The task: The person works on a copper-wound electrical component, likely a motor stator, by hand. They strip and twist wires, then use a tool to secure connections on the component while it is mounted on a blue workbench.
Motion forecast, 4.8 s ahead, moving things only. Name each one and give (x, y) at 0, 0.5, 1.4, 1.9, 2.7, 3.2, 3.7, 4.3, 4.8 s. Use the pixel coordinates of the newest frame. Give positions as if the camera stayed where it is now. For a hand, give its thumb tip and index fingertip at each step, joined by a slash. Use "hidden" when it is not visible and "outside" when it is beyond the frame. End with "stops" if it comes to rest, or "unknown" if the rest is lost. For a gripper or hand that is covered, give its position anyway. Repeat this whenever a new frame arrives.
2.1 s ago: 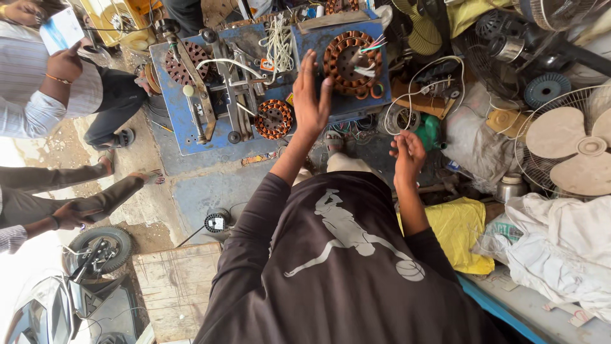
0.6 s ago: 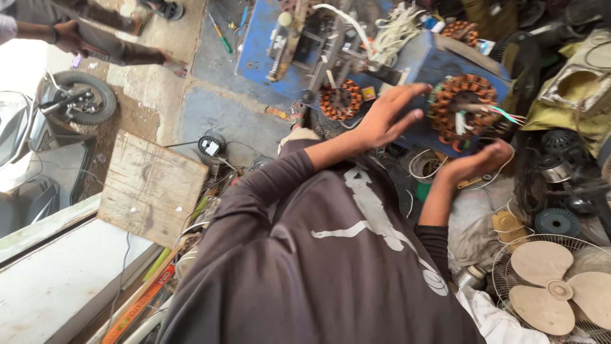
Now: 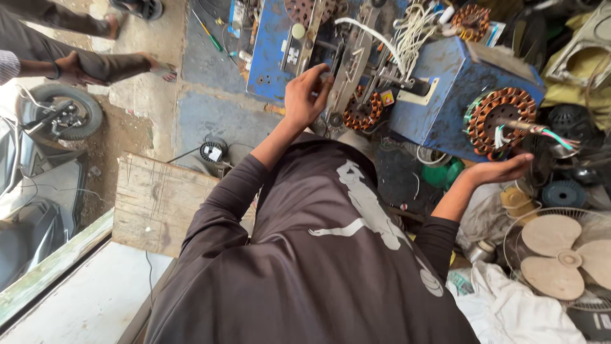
left hand: (328, 76)/(325, 66) (331, 88)/(328, 77) (327, 93)/(323, 90) (318, 83)/(315, 83) (319, 48)/(316, 47) (314, 60)/(310, 57) (309, 60)/(306, 56) (311, 49)/(305, 52) (307, 53)/(303, 59)
right hand: (566, 143)/(552, 133) (558, 141)/(548, 129) (555, 134)/(543, 123) (548, 127)/(531, 114) (523, 115)/(500, 116) (533, 126)/(508, 127) (533, 122)/(507, 125) (527, 127)/(504, 127) (529, 125)/(504, 127)

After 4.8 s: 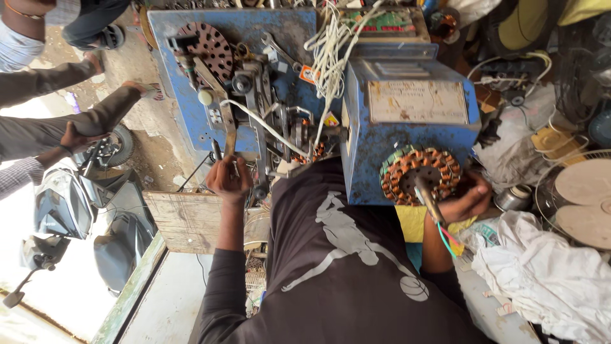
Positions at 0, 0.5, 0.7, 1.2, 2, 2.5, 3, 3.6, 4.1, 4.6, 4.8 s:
left hand: (236, 154)/(236, 158) (237, 161)/(235, 163) (237, 163)/(234, 165) (226, 174)/(225, 174) (227, 175)/(226, 177) (326, 202)/(326, 199) (306, 205)/(305, 200) (109, 144)/(119, 139) (109, 62)/(129, 69) (145, 57)/(162, 66) (145, 63)/(160, 70)
right hand: (487, 186)/(466, 176) (486, 190)/(467, 181) (482, 189)/(462, 182) (461, 176)/(448, 166) (444, 166)/(442, 155) (420, 183)/(423, 174) (430, 179)/(427, 165) (463, 204)/(474, 181) (464, 215)/(483, 188) (457, 214)/(460, 174) (474, 194)/(462, 161)

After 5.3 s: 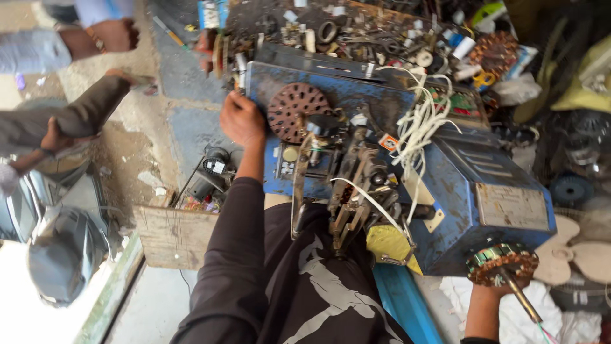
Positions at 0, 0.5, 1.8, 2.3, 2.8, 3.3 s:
copper-wound stator with shaft and coloured leads: (502, 266) (502, 266) (502, 266) (536, 262) (540, 296) (448, 309)
copper-wound stator ring without leads: (362, 193) (362, 193) (362, 193) (362, 193) (389, 176) (367, 195)
left hand: (232, 90)/(237, 96) (229, 88)/(238, 100) (226, 146)/(231, 132) (366, 255)/(365, 235) (406, 196)/(393, 181) (381, 214)/(378, 206)
right hand: (544, 257)/(527, 248) (546, 254)/(529, 242) (540, 274)/(544, 262) (552, 280)/(574, 264) (572, 311)/(576, 298) (458, 326)/(466, 322)

